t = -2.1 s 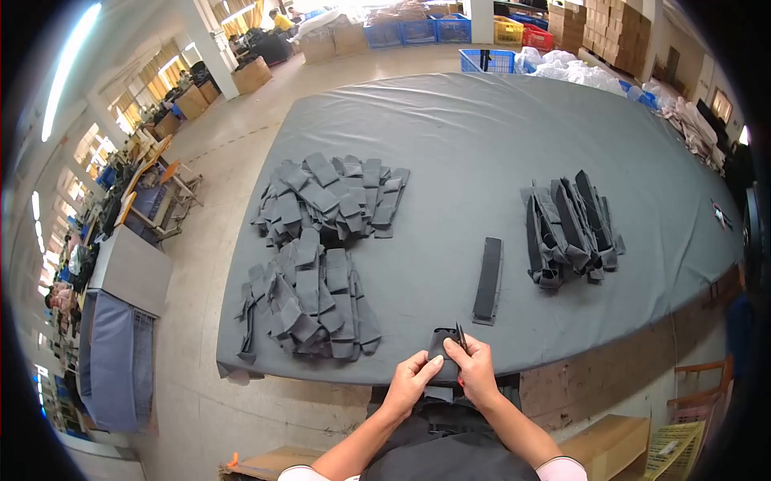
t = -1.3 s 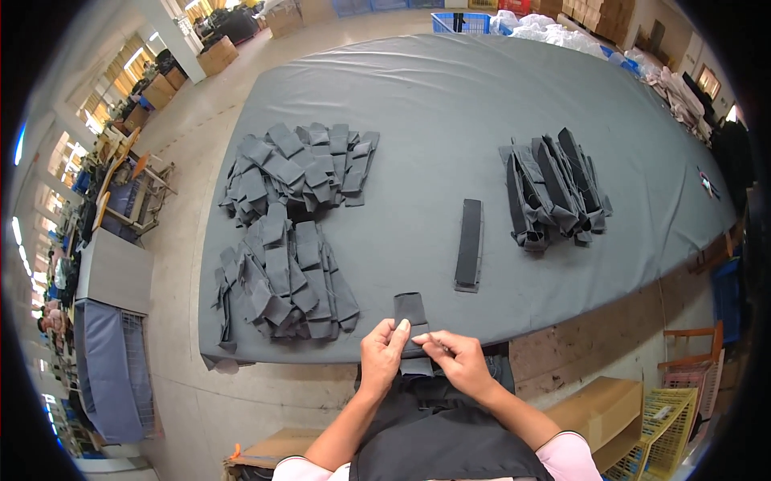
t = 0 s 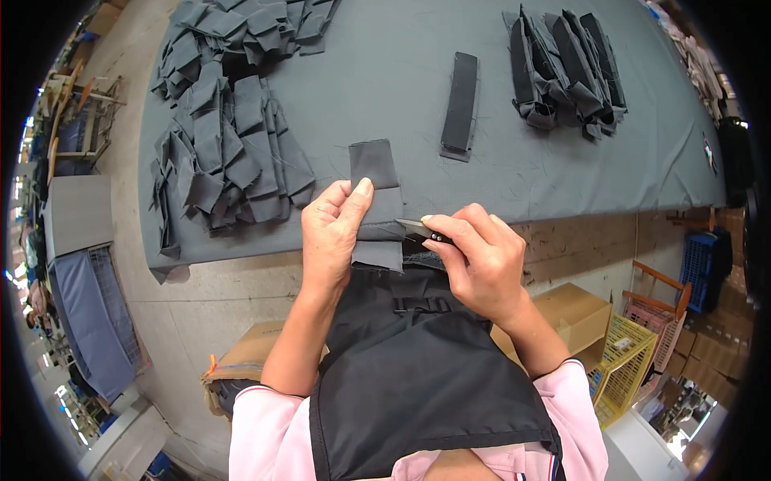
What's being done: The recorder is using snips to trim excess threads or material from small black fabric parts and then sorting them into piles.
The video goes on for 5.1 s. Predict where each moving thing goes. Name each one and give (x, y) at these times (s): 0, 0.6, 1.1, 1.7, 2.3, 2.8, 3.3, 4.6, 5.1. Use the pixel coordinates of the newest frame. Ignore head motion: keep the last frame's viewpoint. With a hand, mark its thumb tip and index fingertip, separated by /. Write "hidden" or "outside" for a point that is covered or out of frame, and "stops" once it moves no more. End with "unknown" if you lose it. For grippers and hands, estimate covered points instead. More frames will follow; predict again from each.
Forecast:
black thread snips with orange cord: (424, 231) (414, 239) (419, 235) (426, 258) (406, 239) (434, 260) (482, 114) (444, 188) (459, 196)
dark grey fabric strip: (377, 204) (387, 211) (390, 216) (389, 210) (390, 206) (377, 218) (280, 120) (297, 140) (297, 140)
dark grey fabric strip with black band: (459, 106) (459, 106) (459, 106) (459, 106) (459, 106) (459, 106) (459, 106) (417, 195) (420, 221)
left hand: (366, 184)/(374, 192) (377, 187)/(382, 197) (382, 193)/(387, 204) (382, 193)/(384, 201) (383, 187)/(375, 198) (370, 194)/(362, 189) (314, 185)/(307, 164) (409, 197)/(413, 174) (397, 177)/(417, 201)
right hand: (438, 241)/(433, 220) (432, 246)/(426, 227) (427, 248)/(427, 230) (403, 256)/(395, 239) (403, 239)/(409, 228) (408, 274)/(417, 269) (465, 110)/(479, 96) (432, 197)/(426, 174) (450, 219)/(437, 204)

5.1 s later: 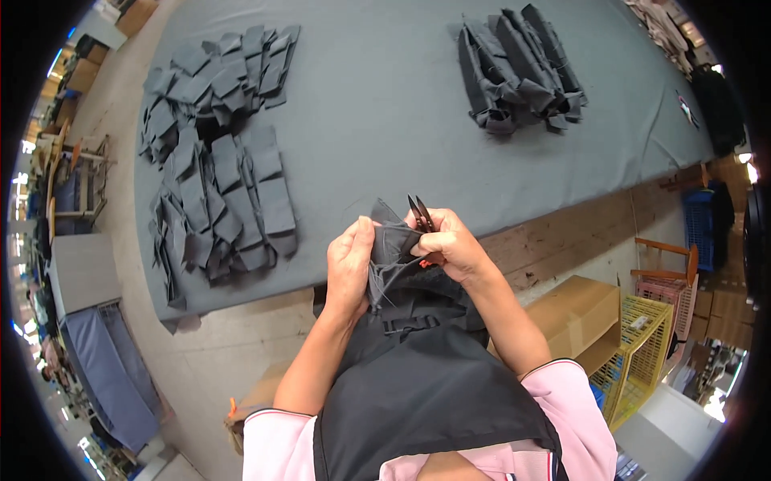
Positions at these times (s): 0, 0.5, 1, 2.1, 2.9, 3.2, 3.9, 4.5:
black thread snips with orange cord: (423, 220) (404, 257) (402, 258) (390, 291) (421, 313) (432, 285) (420, 274) (418, 276)
dark grey fabric strip with black band: (392, 250) (381, 264) (386, 279) (376, 312) (389, 277) (401, 255) (387, 235) hidden
left hand: (360, 214)/(384, 232) (355, 220)/(371, 246) (361, 227)/(373, 253) (387, 250)/(396, 279) (381, 243)/(381, 250) (387, 301)/(390, 261) (382, 285)/(378, 247) unknown
right hand: (419, 244)/(403, 232) (418, 267)/(406, 244) (417, 268)/(410, 248) (410, 282)/(393, 278) (410, 308)/(394, 287) (424, 269)/(420, 257) (432, 278)/(426, 259) (429, 279)/(429, 265)

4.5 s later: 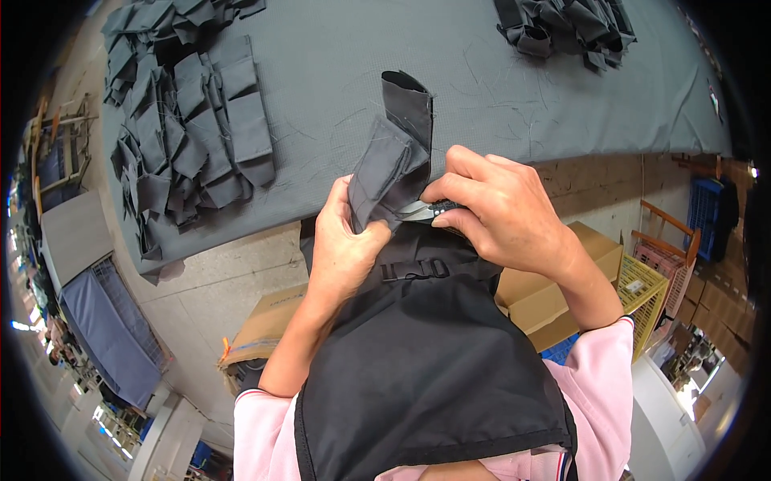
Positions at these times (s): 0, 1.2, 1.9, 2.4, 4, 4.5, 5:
black thread snips with orange cord: (430, 212) (423, 214) (431, 214) (426, 209) (390, 207) (430, 204) (416, 222)
dark grey fabric strip with black band: hidden (380, 151) (373, 147) (381, 150) (348, 162) (358, 163) (347, 155)
right hand: (445, 216)/(447, 199) (432, 228)/(441, 212) (435, 226)/(441, 207) (433, 221)/(438, 204) (399, 214)/(401, 198) (429, 211)/(436, 185) (423, 231)/(427, 210)

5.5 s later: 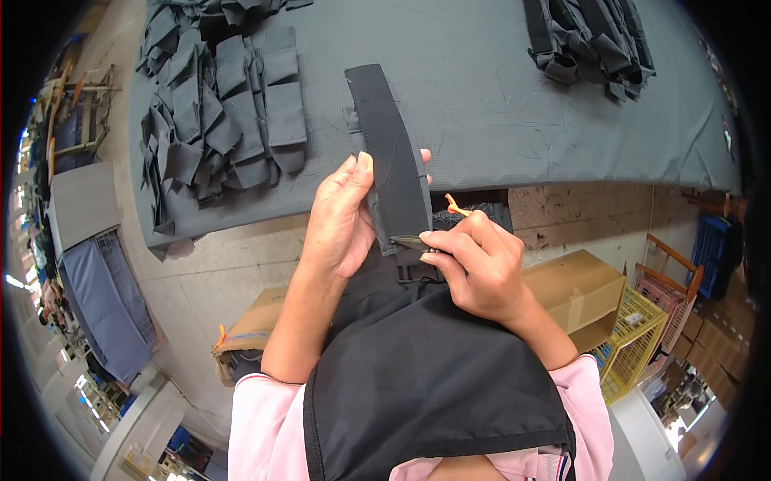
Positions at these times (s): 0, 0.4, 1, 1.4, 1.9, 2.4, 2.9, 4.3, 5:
black thread snips with orange cord: (419, 244) (444, 224) (428, 212) (399, 230) (390, 230) (438, 239) (452, 179) (444, 187) (523, 172)
dark grey fabric strip with black band: (389, 160) (389, 156) (383, 178) (394, 182) (393, 183) (385, 196) (398, 191) (420, 195) (432, 220)
left hand: (364, 151)/(398, 157) (364, 154)/(404, 151) (380, 178)/(415, 171) (393, 180)/(424, 180) (390, 183)/(422, 182) (362, 168)/(399, 161) (400, 187)/(408, 182) (437, 214)/(415, 164) (440, 186)/(458, 171)
right hand: (431, 254)/(431, 236) (450, 235)/(454, 216) (425, 217)/(431, 195) (400, 240)/(403, 215) (399, 236)/(397, 220) (405, 244)/(416, 208) (453, 192)/(459, 164) (453, 193)/(451, 172) (488, 163)/(491, 140)

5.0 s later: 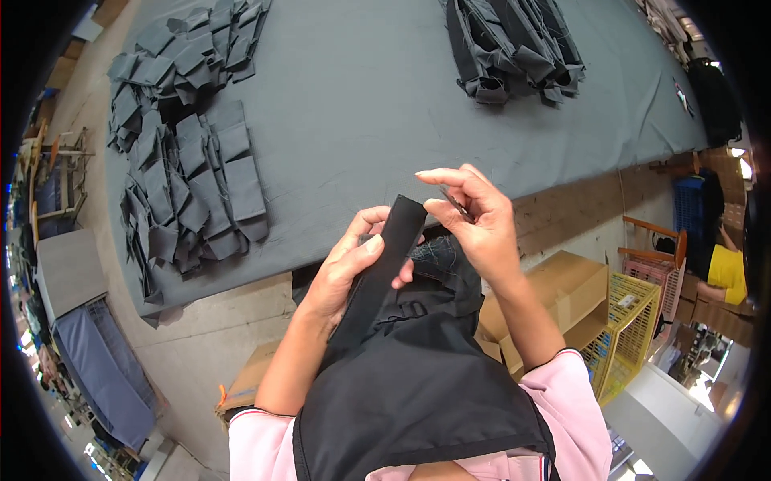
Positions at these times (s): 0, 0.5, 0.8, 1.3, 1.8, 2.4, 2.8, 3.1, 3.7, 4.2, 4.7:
black thread snips with orange cord: (458, 207) (450, 182) (448, 222) (435, 218) (421, 211) (394, 177) (408, 226) (406, 225) (394, 229) (390, 231) (418, 233)
dark grey fabric strip with black band: (381, 267) (376, 241) (363, 226) (353, 233) (373, 279) (366, 249) (369, 245) (371, 247) (373, 257) (374, 261) (374, 254)
left hand: (380, 237)/(400, 218) (395, 254)/(392, 213) (380, 242)/(375, 200) (376, 244)/(377, 206) (387, 247)/(396, 216) (380, 251)/(375, 220) (358, 230)/(379, 213) (360, 234)/(386, 220) (364, 240)/(385, 218) (367, 244)/(387, 223) (363, 242)/(379, 220)
right hand: (423, 206)/(423, 184) (427, 201)/(424, 204) (433, 229)/(448, 203) (430, 224)/(437, 205) (410, 223)/(417, 204) (385, 187)/(392, 186) (409, 236)/(414, 213) (408, 234)/(411, 214) (401, 237)/(404, 216) (398, 242)/(400, 220) (389, 243)/(404, 225)

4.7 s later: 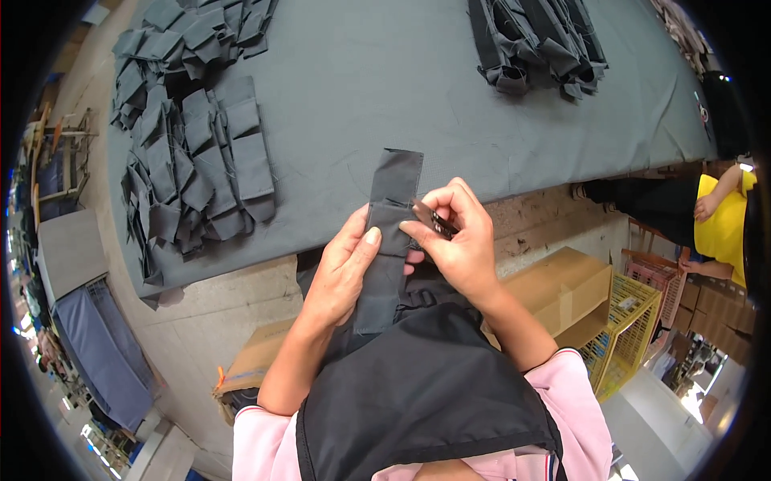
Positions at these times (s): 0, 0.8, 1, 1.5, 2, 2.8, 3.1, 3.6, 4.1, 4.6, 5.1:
black thread snips with orange cord: (435, 221) (434, 219) (429, 216) (427, 217) (406, 220) (421, 199) (401, 201) (386, 185) (368, 166) (253, 149) (245, 178)
dark grey fabric strip with black band: (388, 240) (375, 235) (378, 237) (379, 240) (385, 244) (382, 235) (376, 210) (415, 174) (312, 170) (234, 185) (225, 197)
left hand: (378, 227)/(394, 205) (382, 234)/(382, 209) (384, 237)/(386, 211) (385, 241)/(386, 214) (395, 249)/(388, 207) (387, 244)/(377, 202) (379, 218)/(375, 188) (412, 198)/(397, 176) (294, 181)/(322, 159) (229, 206)/(227, 182) (231, 218)/(238, 192)
right hand: (404, 230)/(421, 212) (431, 227)/(439, 204) (427, 224)/(434, 201) (430, 223)/(436, 204) (413, 228)/(415, 205) (406, 212)/(414, 188) (381, 203)/(392, 190) (418, 172)/(426, 163) (337, 178)/(338, 179) (252, 167)/(259, 170) (244, 200)/(247, 199)

